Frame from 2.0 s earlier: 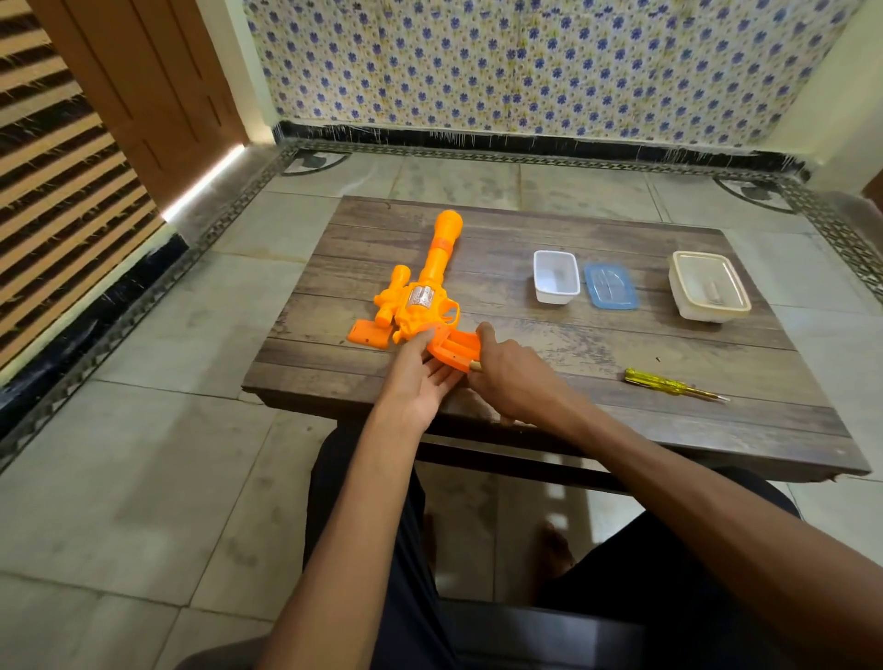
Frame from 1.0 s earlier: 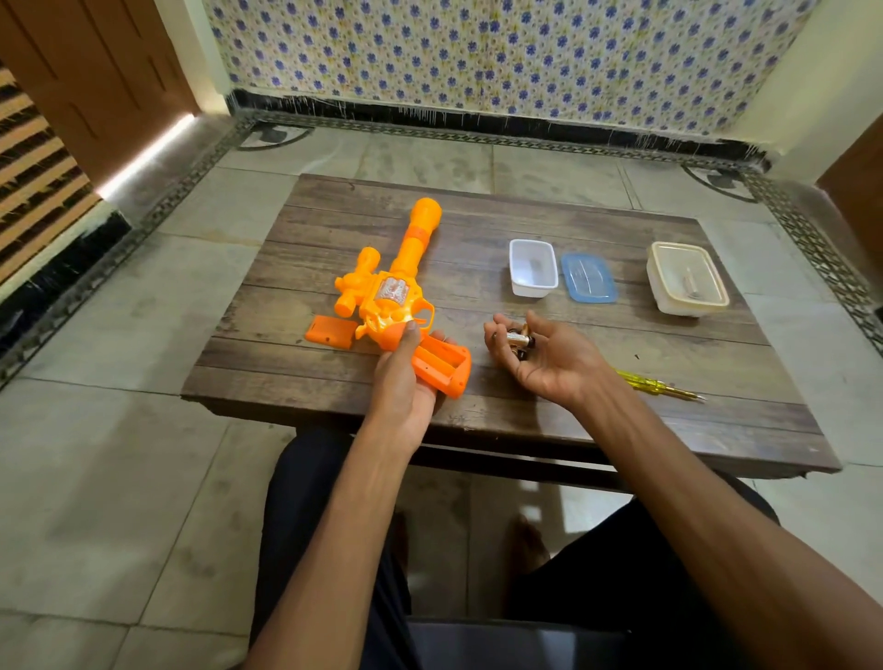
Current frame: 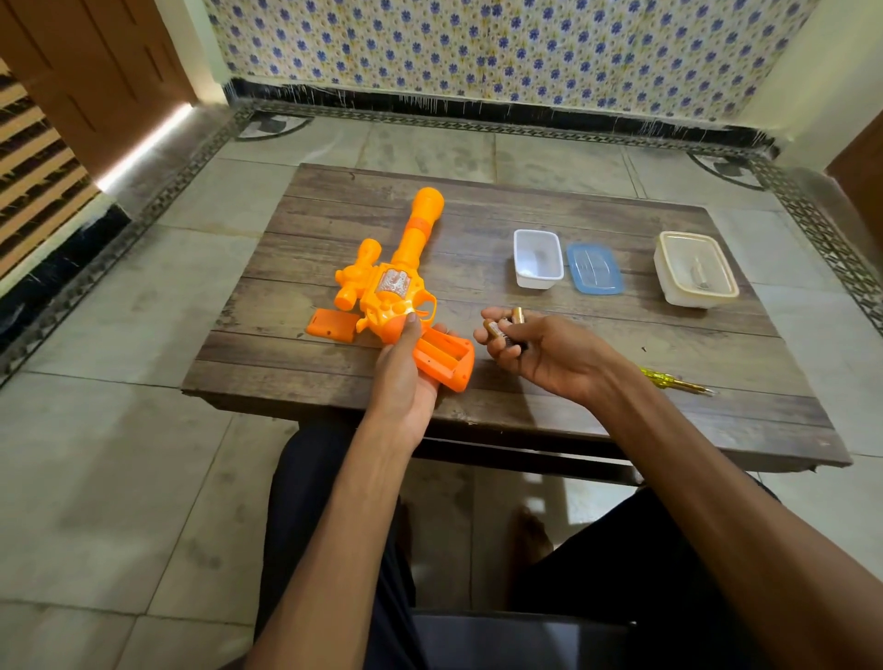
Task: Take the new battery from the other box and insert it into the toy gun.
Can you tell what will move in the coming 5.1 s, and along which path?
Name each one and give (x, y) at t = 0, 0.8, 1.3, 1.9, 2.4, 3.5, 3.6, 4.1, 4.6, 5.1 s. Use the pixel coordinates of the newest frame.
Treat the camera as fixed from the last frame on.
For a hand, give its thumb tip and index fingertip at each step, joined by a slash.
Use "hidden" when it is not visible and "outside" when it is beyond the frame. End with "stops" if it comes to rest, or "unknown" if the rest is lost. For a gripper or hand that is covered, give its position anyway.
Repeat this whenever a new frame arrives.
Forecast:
black and gold battery: (494, 332) (482, 326) (446, 337) hidden hidden (437, 352) (437, 350) (448, 347) (432, 333) (437, 337)
black and gold battery: (517, 316) (507, 303) (461, 306) (444, 328) (443, 336) (494, 322) (500, 325) (479, 313) (444, 340) (442, 347)
black and gold battery: (513, 341) (498, 338) hidden hidden hidden (486, 343) (492, 345) (503, 347) (479, 339) (482, 320)
right hand: (497, 332)/(481, 317) (485, 304)/(470, 304) (447, 317)/(445, 309) (433, 338)/(441, 324) (442, 336)/(436, 334) (492, 300)/(463, 308) (497, 320)/(469, 312) (484, 310)/(461, 321) (440, 339)/(433, 327) (445, 350)/(445, 338)

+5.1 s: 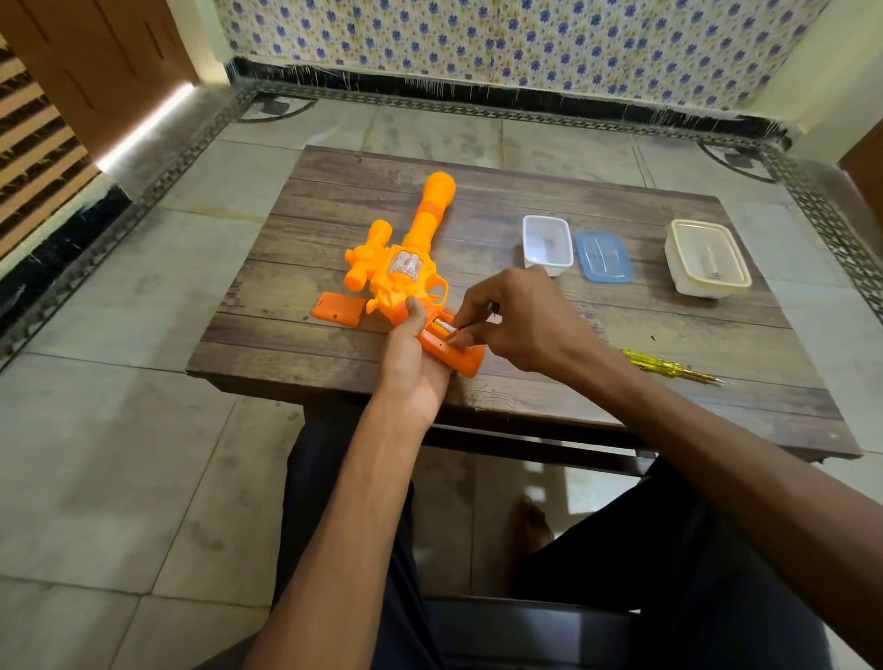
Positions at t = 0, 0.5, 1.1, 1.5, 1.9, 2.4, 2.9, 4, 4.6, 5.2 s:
black and gold battery: (494, 308) (493, 317) (488, 329) (486, 319) (483, 309) (478, 318) (505, 314) (460, 342) (451, 344) (451, 340)
left hand: (415, 298)/(436, 298) (409, 298)/(435, 297) (414, 297)/(441, 301) (412, 296)/(431, 296) (411, 296)/(443, 298) (414, 299)/(434, 300) (411, 296)/(441, 306) (415, 305)/(445, 306) (421, 301)/(453, 307) (422, 303)/(440, 303)
right hand: (455, 338)/(455, 325) (458, 342)/(452, 331) (440, 326)/(459, 339) (479, 293)/(454, 300) (483, 326)/(471, 307) (462, 332)/(468, 316) (498, 299)/(484, 276) (477, 346)/(458, 339) (466, 348)/(485, 330) (462, 369)/(472, 320)

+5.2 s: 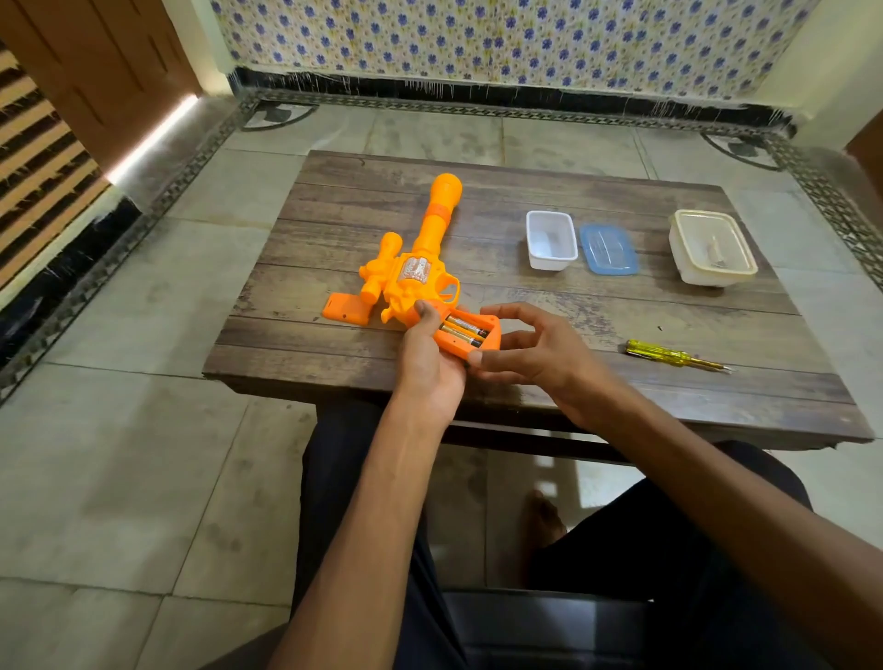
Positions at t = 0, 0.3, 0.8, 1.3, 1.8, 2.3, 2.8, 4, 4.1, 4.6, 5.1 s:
orange toy gun: (418, 271) (420, 264) (426, 245) (431, 250) (426, 255) (424, 264) (424, 255) (423, 259) stops
orange battery cover: (348, 308) (348, 308) (354, 303) (390, 308) (457, 329) (457, 338) (462, 331) (475, 332) stops
black and gold battery: (469, 326) (471, 321) (473, 304) (477, 309) (471, 317) (467, 325) (472, 314) hidden hidden hidden hidden
black and gold battery: (464, 332) (465, 326) (468, 308) (472, 313) hidden hidden hidden hidden hidden hidden hidden
black and gold battery: (459, 336) (461, 331) (463, 311) (467, 317) hidden hidden hidden hidden hidden hidden hidden
left hand: (430, 300)/(447, 300) (424, 297)/(444, 298) (382, 307)/(324, 300) (417, 317)/(372, 285) (478, 335)/(433, 286) (478, 340)/(434, 309) (454, 301)/(406, 280) (466, 316)/(445, 292) (467, 314)/(443, 293) (459, 311)/(431, 292) (461, 316)/(440, 290)
right hand: (472, 363)/(479, 315) (475, 354)/(481, 313) (484, 331)/(485, 301) (487, 339)/(492, 307) (478, 347)/(481, 311) (477, 354)/(478, 319) (482, 340)/(483, 314) (488, 339)/(480, 311) (488, 337)/(478, 312) (488, 334)/(476, 311) (551, 327)/(539, 320)

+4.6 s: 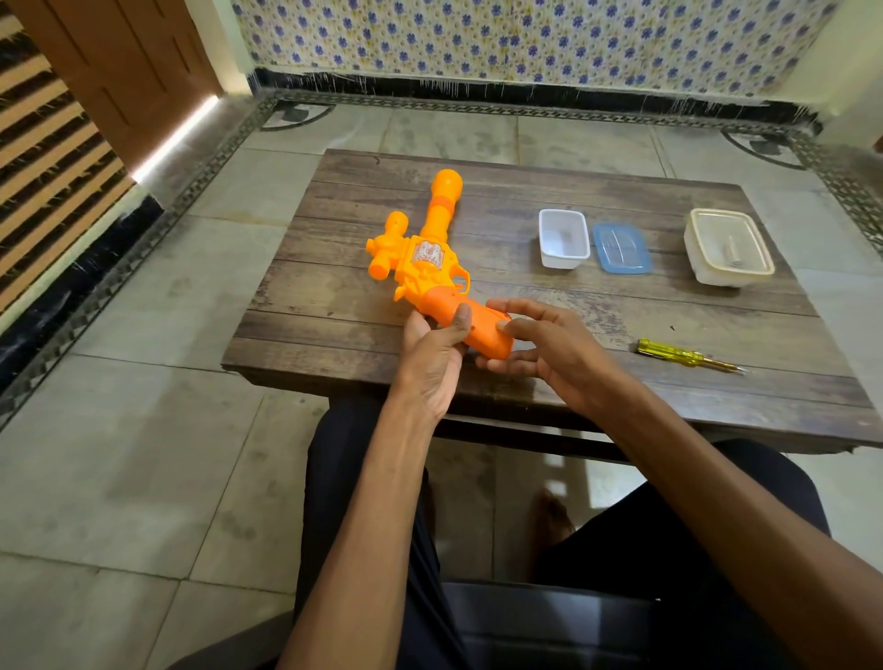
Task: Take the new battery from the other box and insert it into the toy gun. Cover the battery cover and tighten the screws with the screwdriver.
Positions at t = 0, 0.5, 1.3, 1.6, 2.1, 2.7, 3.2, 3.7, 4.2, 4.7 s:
yellow screwdriver: (687, 356) (687, 356) (687, 356) (687, 356) (687, 356) (687, 356) (687, 356) (687, 356) (687, 356) (649, 347)
tiny metal screw: (675, 327) hidden hidden (653, 315) (487, 318) (481, 327) (473, 333) (471, 339) (481, 334) (483, 336)
right hand: (497, 330)/(486, 307) (560, 324)/(549, 317) (675, 319)/(679, 327) (655, 308)/(657, 322) (486, 308)/(485, 317) (485, 325)/(487, 326) (474, 331)/(484, 335) (481, 341)/(496, 355) (574, 310)/(576, 326) (659, 351)/(653, 339)

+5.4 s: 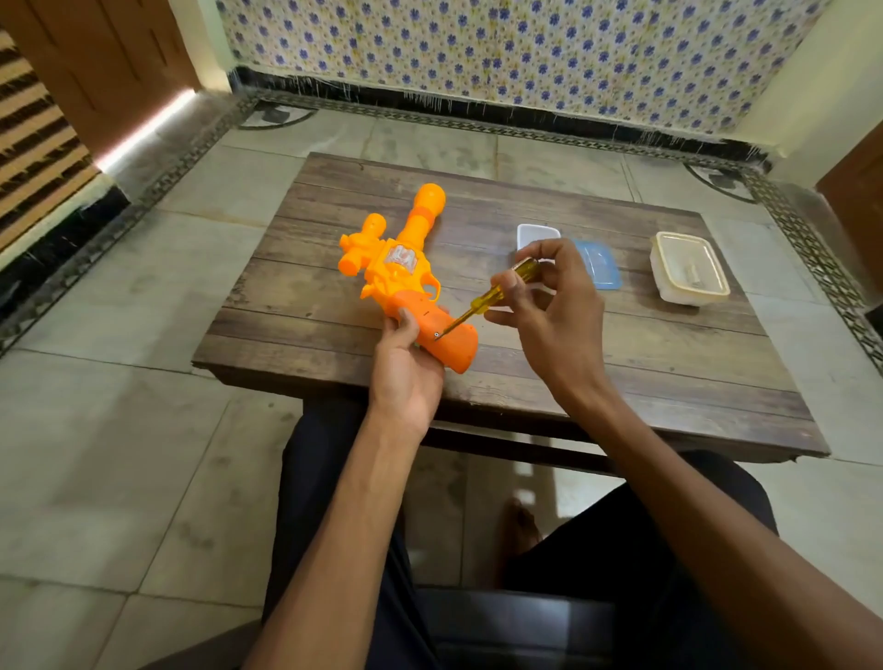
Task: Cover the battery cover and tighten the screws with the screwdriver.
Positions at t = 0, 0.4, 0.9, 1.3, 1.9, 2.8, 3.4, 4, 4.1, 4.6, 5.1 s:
yellow screwdriver: (490, 297) (467, 281) (467, 282) (463, 283) (456, 286) (447, 299) (452, 312) (459, 323) (449, 329) (446, 327) (452, 322)
left hand: (409, 306)/(412, 290) (404, 307)/(406, 288) (404, 308)/(408, 291) (408, 309)/(409, 292) (406, 312)/(405, 293) (404, 313)/(402, 298) (412, 315)/(407, 300) (423, 317)/(412, 302) stops
right hand: (506, 272)/(522, 262) (486, 256)/(502, 237) (486, 251)/(501, 237) (478, 259)/(491, 239) (457, 234)/(479, 249) (457, 292)/(440, 288) (433, 295)/(445, 285) (454, 291)/(462, 295) (454, 313)/(450, 299) (449, 314)/(462, 298) (466, 299)/(457, 291)

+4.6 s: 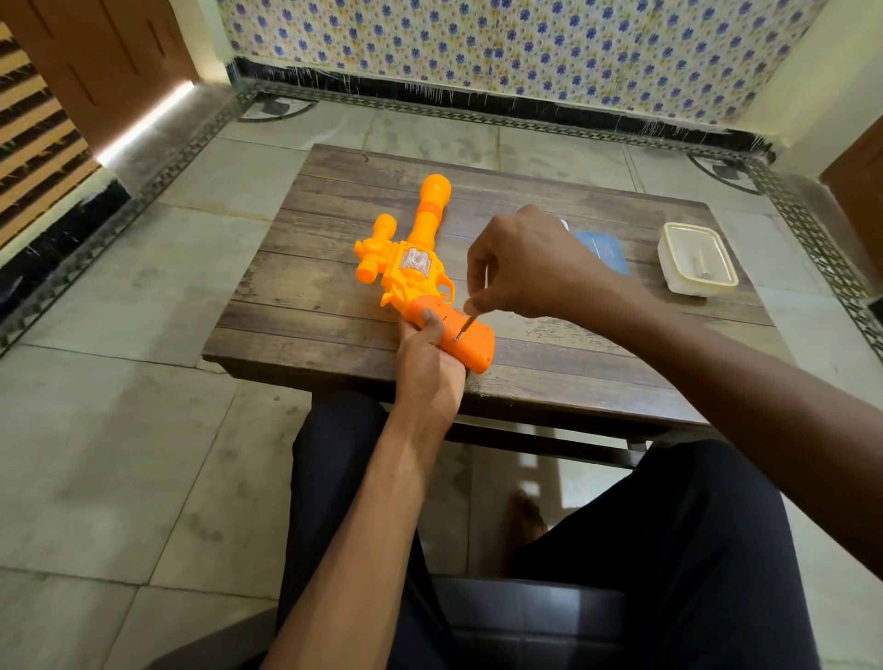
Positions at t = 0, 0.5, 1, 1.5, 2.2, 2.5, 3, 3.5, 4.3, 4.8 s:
yellow screwdriver: (473, 316) (477, 310) (477, 298) (478, 293) (477, 290) (473, 297) (472, 300) (478, 302) (487, 306) (480, 311)
right hand: (461, 306)/(475, 290) (479, 290)/(469, 282) (486, 291)/(456, 270) (483, 294)/(453, 278) (449, 297)/(447, 249) (455, 288)/(451, 259) (451, 284)/(459, 262) (480, 281)/(465, 277) (470, 280)/(489, 274) (482, 295)/(477, 281)

